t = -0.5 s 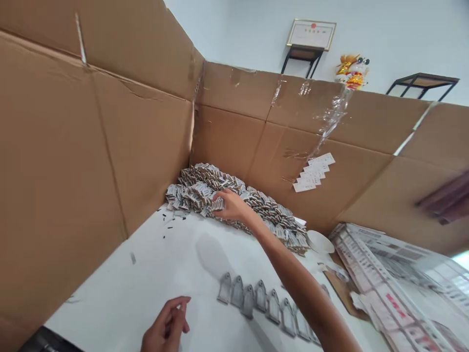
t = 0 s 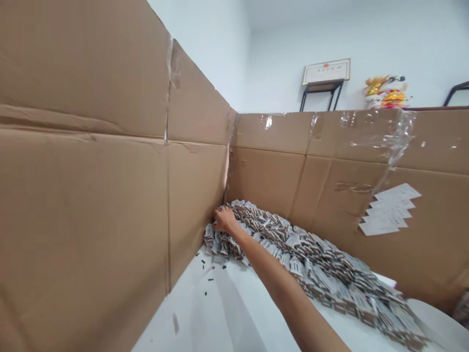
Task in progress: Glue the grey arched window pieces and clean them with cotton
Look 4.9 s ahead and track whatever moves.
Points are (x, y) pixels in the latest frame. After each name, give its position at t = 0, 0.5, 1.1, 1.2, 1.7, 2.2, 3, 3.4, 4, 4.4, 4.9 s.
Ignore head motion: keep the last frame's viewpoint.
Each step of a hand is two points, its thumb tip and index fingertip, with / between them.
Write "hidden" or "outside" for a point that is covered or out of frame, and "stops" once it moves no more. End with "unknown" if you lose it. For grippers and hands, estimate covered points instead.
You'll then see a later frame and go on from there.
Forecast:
right hand: (212, 222)/(214, 214) (257, 282)/(253, 269) outside outside outside outside outside outside outside outside outside

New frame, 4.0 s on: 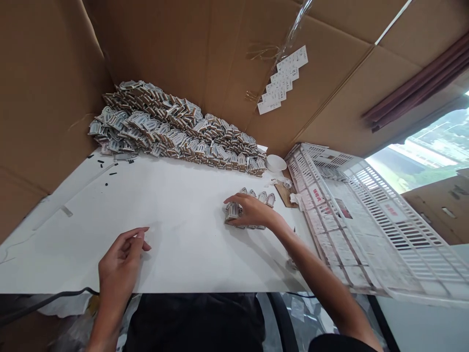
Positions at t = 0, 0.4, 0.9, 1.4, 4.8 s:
bunch of grey arched window pieces: (232, 211) (231, 214) (243, 218) (242, 218) (253, 216)
right hand: (232, 223)/(224, 203) (230, 225)/(222, 207) (244, 229)/(235, 210) (243, 230)/(233, 209) (254, 226)/(246, 209)

